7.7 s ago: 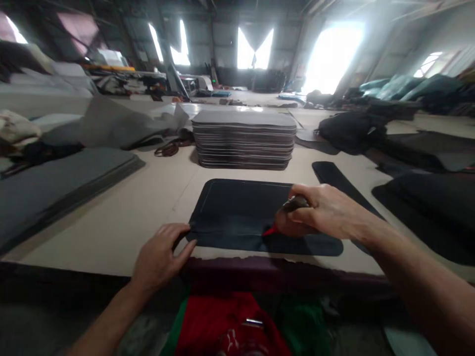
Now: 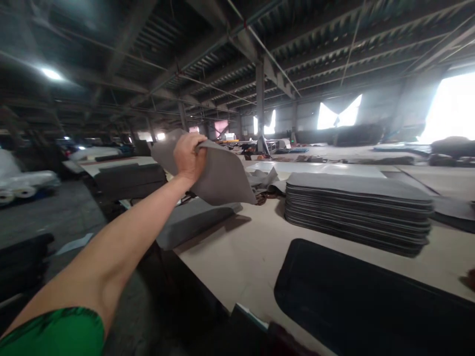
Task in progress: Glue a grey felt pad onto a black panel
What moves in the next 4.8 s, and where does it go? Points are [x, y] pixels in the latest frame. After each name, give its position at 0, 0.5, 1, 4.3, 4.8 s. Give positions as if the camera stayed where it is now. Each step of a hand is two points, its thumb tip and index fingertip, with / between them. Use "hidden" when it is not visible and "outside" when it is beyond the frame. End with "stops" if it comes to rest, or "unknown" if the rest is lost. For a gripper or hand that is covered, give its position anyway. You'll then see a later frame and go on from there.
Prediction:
grey felt pad: [213, 170] [345, 136] [347, 258] [391, 326] [400, 332]
left hand: [206, 143]/[206, 142] [289, 111]/[268, 118] [289, 186]/[282, 189] [296, 257]/[288, 245] [294, 257]/[288, 246]

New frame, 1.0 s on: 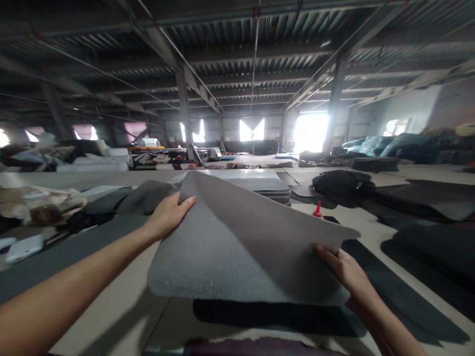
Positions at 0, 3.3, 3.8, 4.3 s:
grey felt pad: [249, 247] [280, 284] [285, 285] [280, 283]
left hand: [197, 197]/[193, 201] [214, 263]/[209, 254] [214, 264]/[209, 254] [210, 268]/[209, 253]
right hand: [316, 244]/[312, 245] [339, 285]/[345, 283] [343, 287]/[347, 285] unknown

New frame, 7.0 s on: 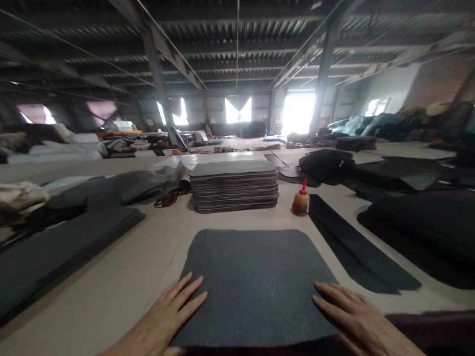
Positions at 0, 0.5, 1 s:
black panel: hidden [258, 256] [232, 163]
grey felt pad: [254, 285] [259, 233] hidden
left hand: [183, 345]/[204, 296] [162, 246]/[175, 250] [168, 134]/[171, 138]

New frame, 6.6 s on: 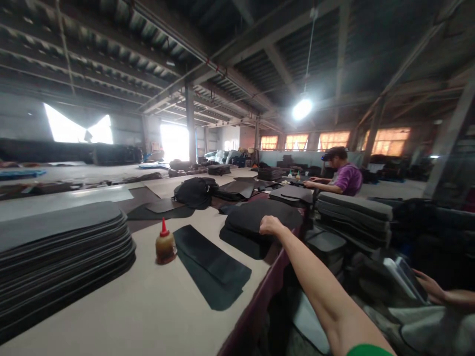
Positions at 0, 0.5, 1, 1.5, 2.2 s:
black panel: [263, 215] [265, 215] [235, 242] outside outside
right hand: [259, 232]/[262, 228] [256, 234]/[259, 229] [239, 235]/[239, 231] outside [209, 294]/[191, 292]

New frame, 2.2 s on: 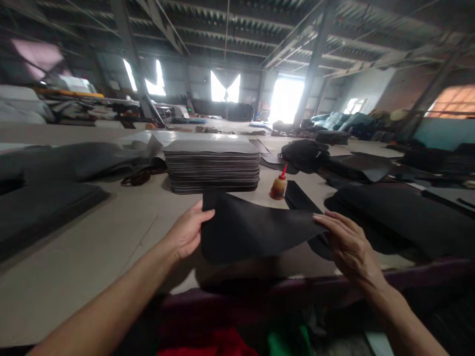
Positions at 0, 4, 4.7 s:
glue bottle with red nozzle: [279, 187] [227, 217] [190, 238]
black panel: [256, 229] [199, 249] [199, 249]
left hand: [220, 214]/[220, 199] [240, 284]/[236, 263] [231, 282]/[224, 259]
right hand: [330, 235]/[314, 223] [233, 215]/[236, 205] [186, 242]/[192, 224]

